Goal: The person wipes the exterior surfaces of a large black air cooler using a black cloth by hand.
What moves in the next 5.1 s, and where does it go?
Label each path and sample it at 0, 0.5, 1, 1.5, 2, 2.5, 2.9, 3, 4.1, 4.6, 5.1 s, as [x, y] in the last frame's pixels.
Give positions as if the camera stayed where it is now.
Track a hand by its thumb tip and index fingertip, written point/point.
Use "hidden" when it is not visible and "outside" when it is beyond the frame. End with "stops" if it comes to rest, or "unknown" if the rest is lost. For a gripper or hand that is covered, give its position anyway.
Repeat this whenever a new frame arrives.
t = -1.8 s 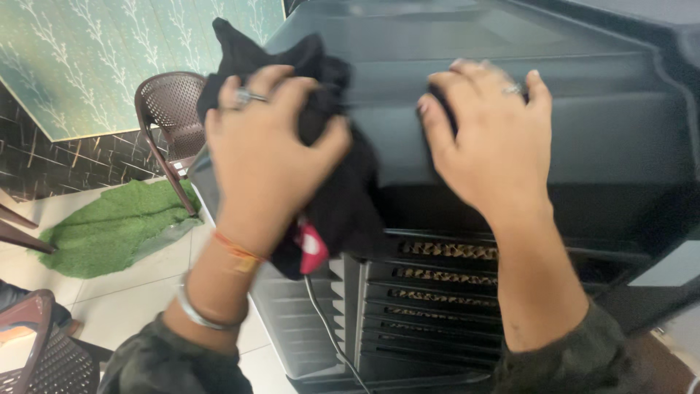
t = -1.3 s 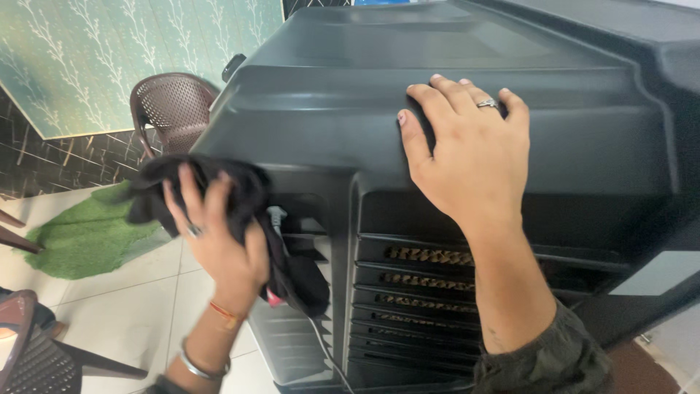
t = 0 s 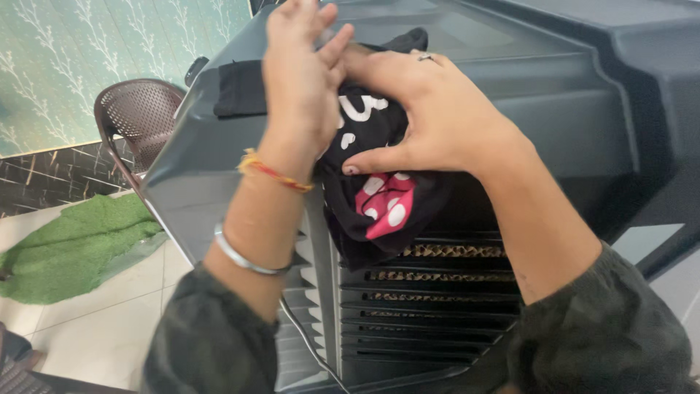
black cloth with pink and white print: [374, 153] [499, 95] [300, 136] [495, 100] [560, 172] [434, 234] [541, 239] [558, 231] [380, 181] [540, 99] [420, 131]
left hand: [308, 6]/outside [266, 46]/[260, 56] [249, 35]/[264, 50] [251, 31]/[259, 52] [299, 59]/[284, 70] [353, 113]/[328, 114] [348, 132]/[329, 88] [348, 133]/[331, 92] [331, 133]/[317, 70] [360, 146]/[324, 101] [374, 154]/[326, 69]
right hand: [354, 172]/[337, 65] [520, 76]/[555, 44] [285, 146]/[289, 87] [530, 74]/[545, 63] [550, 225]/[593, 182] [392, 289]/[409, 244] [520, 247]/[558, 227] [549, 242]/[588, 228] [366, 168]/[375, 135] [586, 84]/[611, 57] [412, 148]/[455, 91]

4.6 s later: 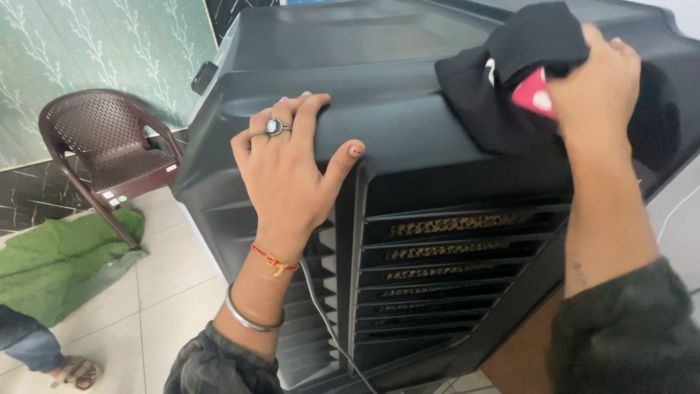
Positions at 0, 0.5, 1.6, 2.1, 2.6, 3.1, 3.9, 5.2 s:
black cloth with pink and white print: [514, 82] [414, 122] [319, 214] [414, 133] [471, 139] [519, 136] [407, 200] [543, 214]
left hand: [365, 141]/[321, 100] [382, 148]/[323, 68] [312, 194]/[298, 139] [500, 8]/outside [392, 49]/[382, 26] [403, 70]/[384, 53] [394, 63]/[376, 50] [456, 88]/[425, 64]
right hand: [554, 65]/[575, 38] [407, 138]/[445, 81] [469, 94]/[479, 76] [464, 164]/[503, 97] [477, 67]/[522, 20] [575, 96]/[597, 49] [392, 228]/[391, 201] [559, 201]/[575, 174]

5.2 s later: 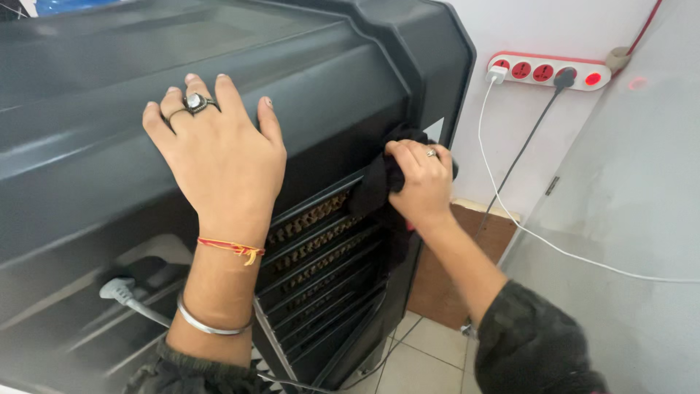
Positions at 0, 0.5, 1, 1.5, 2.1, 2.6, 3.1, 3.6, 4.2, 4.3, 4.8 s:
black cloth with pink and white print: [383, 186] [365, 198] [381, 94] [304, 104] [372, 70] [421, 175] [392, 64] [394, 81] [289, 232] [283, 257] [369, 222]
left hand: [260, 103]/[216, 86] [261, 105]/[214, 86] [242, 83]/[217, 99] [252, 55]/[187, 60] [252, 74]/[198, 86] [254, 80]/[198, 93] [268, 89]/[196, 85] [268, 90]/[203, 88] [274, 87]/[203, 90] [274, 88]/[206, 94] [279, 91]/[211, 89]
right hand: [390, 170]/[390, 145] [382, 188]/[373, 157] [380, 73]/[391, 22] [284, 62]/[260, 18] [379, 32]/[372, 1] [397, 156]/[416, 127] [354, 23]/outside [398, 63]/[407, 19] [287, 270]/[308, 250] [254, 325]/[238, 311] [368, 207]/[379, 189]

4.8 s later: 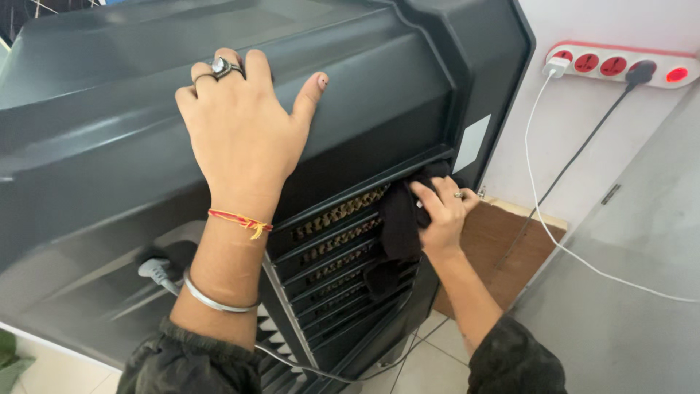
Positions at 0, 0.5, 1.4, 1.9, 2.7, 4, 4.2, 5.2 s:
black cloth with pink and white print: [402, 219] [360, 243] [404, 223] [306, 255] [327, 300] [449, 249] [427, 298] [312, 71]
left hand: [318, 79]/[251, 76] [308, 70]/[261, 83] [288, 66]/[258, 77] [286, 61]/[255, 76] [290, 63]/[264, 84] [311, 70]/[268, 94] [309, 73]/[267, 95] [273, 56]/outside
right hand: [402, 204]/[415, 186] [365, 249]/[366, 221] [416, 209]/[426, 185] [296, 298]/[294, 275] [319, 319]/[310, 321] [433, 248]/[442, 237] [427, 283]/[418, 291] [222, 108]/[201, 42]

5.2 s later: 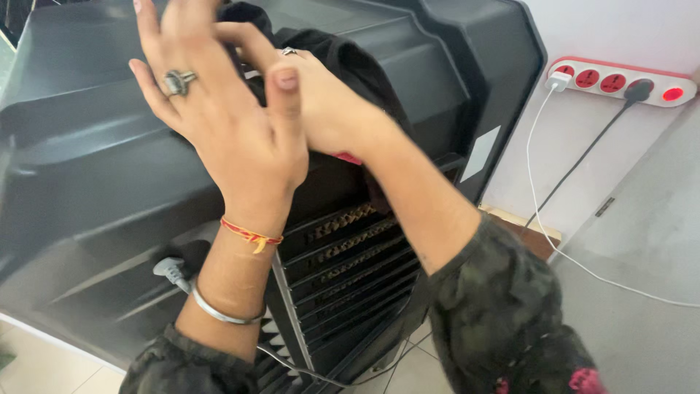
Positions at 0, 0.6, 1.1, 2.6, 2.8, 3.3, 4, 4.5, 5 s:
black cloth with pink and white print: [334, 77] [389, 93] [287, 129] [362, 77] [353, 56] [248, 116] [419, 175] [324, 208] [468, 196]
left hand: [303, 61]/outside [392, 105]/[323, 5] [294, 107]/[256, 60] [187, 89]/[173, 80] [220, 84]/[186, 90] [137, 34]/[111, 11] [199, 50]/[171, 58] [210, 66]/[171, 82] [210, 68]/[176, 87]
right hand: [241, 110]/[222, 41] [354, 42]/[386, 15] [449, 30]/[476, 17] [346, 83]/[378, 38] [341, 57]/[370, 16] [211, 166]/[200, 108] [418, 185]/[432, 156] [332, 235]/[317, 210] [454, 199]/[488, 160]

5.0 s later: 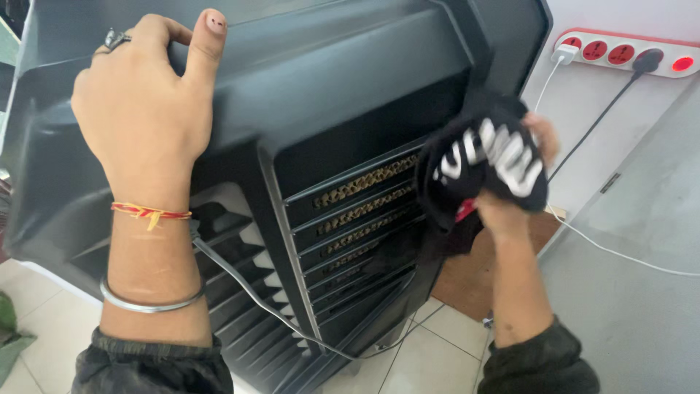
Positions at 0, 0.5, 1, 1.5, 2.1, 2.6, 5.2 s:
black cloth with pink and white print: [479, 164] [317, 240] [421, 200] [313, 269] [415, 226] [348, 279] [174, 93]
left hand: [212, 31]/[180, 56] [219, 33]/[184, 56] [221, 41]/[185, 56] [231, 43]/[179, 60] [232, 40]/[181, 57] [223, 32]/[190, 55] unknown
right hand: [465, 168]/[499, 126] [315, 241]/[313, 215] [432, 161]/[441, 146] [314, 245]/[311, 226] [431, 202]/[434, 186] [345, 236]/[346, 232] [167, 149]/[120, 57]

